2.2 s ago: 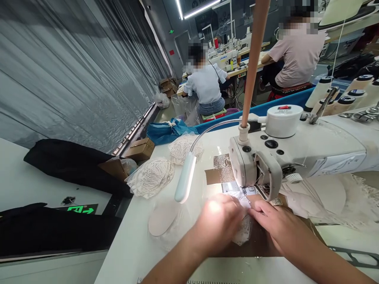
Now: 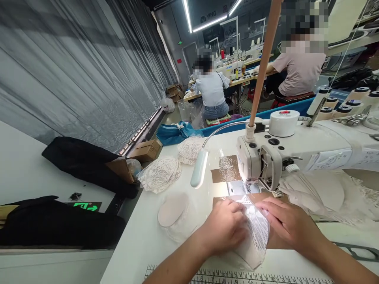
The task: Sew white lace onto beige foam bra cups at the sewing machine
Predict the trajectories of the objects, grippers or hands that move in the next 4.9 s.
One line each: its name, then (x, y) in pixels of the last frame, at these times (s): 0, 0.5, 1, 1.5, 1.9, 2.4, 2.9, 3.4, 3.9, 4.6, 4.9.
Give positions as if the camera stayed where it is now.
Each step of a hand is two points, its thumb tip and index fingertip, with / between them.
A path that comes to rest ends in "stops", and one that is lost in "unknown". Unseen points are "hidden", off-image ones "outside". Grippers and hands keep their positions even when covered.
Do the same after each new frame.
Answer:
beige foam bra cup with white lace: (248, 231) (248, 228) (246, 222) (238, 211) (239, 214) (237, 214) (236, 212) (236, 213) (234, 212) (233, 202) (231, 196)
left hand: (246, 231)/(251, 223) (249, 213)/(251, 199) (248, 210)/(250, 194) (243, 211)/(241, 216) (241, 209)/(242, 212) (250, 221)/(257, 217) (248, 223)/(259, 217) (249, 225)/(257, 212) (247, 223)/(253, 208) (239, 211)/(249, 195) (240, 205)/(249, 194)
right hand: (269, 211)/(256, 207) (272, 210)/(253, 202) (272, 206)/(255, 198) (273, 207)/(260, 205) (273, 218)/(257, 217) (281, 228)/(264, 228) (276, 220)/(263, 221) (278, 223)/(264, 224) (278, 223)/(265, 226) (272, 213)/(257, 212) (272, 210)/(253, 204)

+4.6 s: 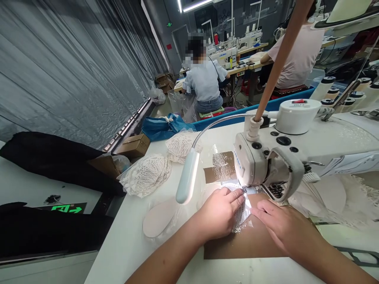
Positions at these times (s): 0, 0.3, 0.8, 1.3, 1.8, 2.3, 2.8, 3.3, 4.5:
beige foam bra cup with white lace: (228, 205) (226, 199) (221, 193) (222, 192) (223, 193) (235, 219) (235, 219) (231, 206) (225, 196)
left hand: (234, 215)/(245, 196) (236, 209)/(245, 196) (233, 204)/(246, 192) (232, 200)/(242, 190) (231, 199)/(240, 190) (236, 211)/(233, 215) (239, 217)/(249, 202) (239, 214)/(247, 198) (224, 215)/(232, 212)
right hand: (271, 218)/(254, 216) (271, 214)/(250, 206) (270, 210)/(247, 197) (268, 210)/(247, 199) (268, 210)/(247, 200) (267, 208)/(249, 201) (264, 212)/(249, 209) (264, 208)/(244, 198) (260, 209)/(246, 205)

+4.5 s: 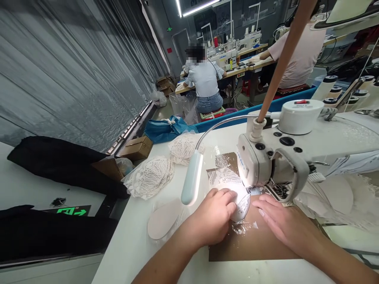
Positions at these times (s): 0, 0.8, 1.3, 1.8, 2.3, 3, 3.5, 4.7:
left hand: (228, 216)/(236, 214) (237, 207)/(237, 213) (242, 216)/(242, 218) (246, 240)/(247, 240) (244, 216)/(241, 215) (243, 207)/(241, 214) (244, 207)/(242, 211) (246, 212)/(250, 199)
right hand: (264, 210)/(251, 206) (261, 215)/(245, 210) (262, 212)/(249, 212) (261, 220)/(253, 224) (264, 214)/(252, 214) (265, 209)/(251, 205) (269, 214)/(248, 207) (273, 206)/(252, 195)

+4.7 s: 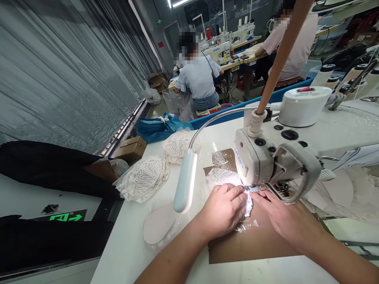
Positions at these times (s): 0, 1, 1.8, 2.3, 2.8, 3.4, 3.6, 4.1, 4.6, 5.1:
beige foam bra cup with white lace: (230, 194) (230, 193) (229, 193) (228, 191) (226, 187) (228, 186) (228, 185) (229, 185) (225, 185) (223, 182)
left hand: (246, 210)/(250, 197) (245, 210)/(243, 209) (249, 211)/(250, 204) (247, 205)/(247, 196) (237, 210)/(247, 196) (241, 200)/(241, 205) (241, 202)/(242, 207) (247, 217)/(250, 206) (248, 213)/(250, 204) (244, 207)/(245, 193)
right hand: (273, 202)/(251, 192) (268, 215)/(251, 213) (269, 214)/(251, 211) (272, 209)/(250, 200) (271, 201)/(251, 189) (257, 203)/(253, 195) (254, 202)/(252, 200) (263, 209)/(250, 206) (269, 207)/(250, 199) (270, 205)/(249, 196)

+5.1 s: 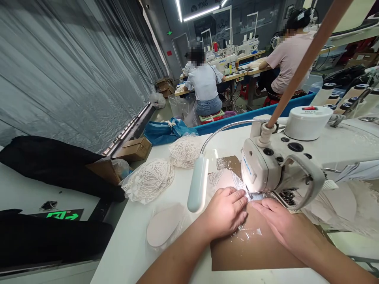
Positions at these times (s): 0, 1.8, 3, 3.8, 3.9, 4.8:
beige foam bra cup with white lace: (227, 188) (205, 179) stops
beige foam bra cup with white lace: (165, 226) (259, 253) (255, 235) (241, 226) (241, 226) (239, 217)
left hand: (248, 214)/(249, 201) (248, 237)/(256, 212) (255, 227)/(252, 200) (258, 235)/(255, 213) (258, 235)/(255, 213) (252, 220)/(256, 207)

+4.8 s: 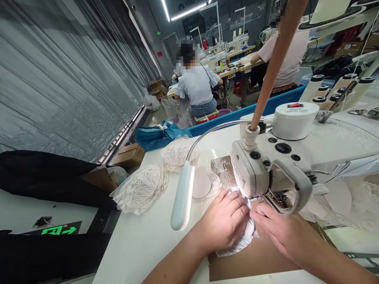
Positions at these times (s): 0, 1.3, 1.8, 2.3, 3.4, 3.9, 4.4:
beige foam bra cup with white lace: (235, 222) (235, 222) (235, 218) (234, 215) (228, 204) stops
left hand: (248, 224)/(252, 210) (243, 222)/(250, 206) (243, 219)/(249, 209) (242, 216)/(249, 204) (241, 218)/(235, 219) (240, 221)/(238, 218) (243, 224)/(249, 209)
right hand: (270, 221)/(250, 215) (266, 209)/(250, 204) (268, 214)/(252, 211) (271, 215)/(252, 207) (270, 218)/(251, 213) (273, 218)/(248, 210) (278, 220)/(251, 211)

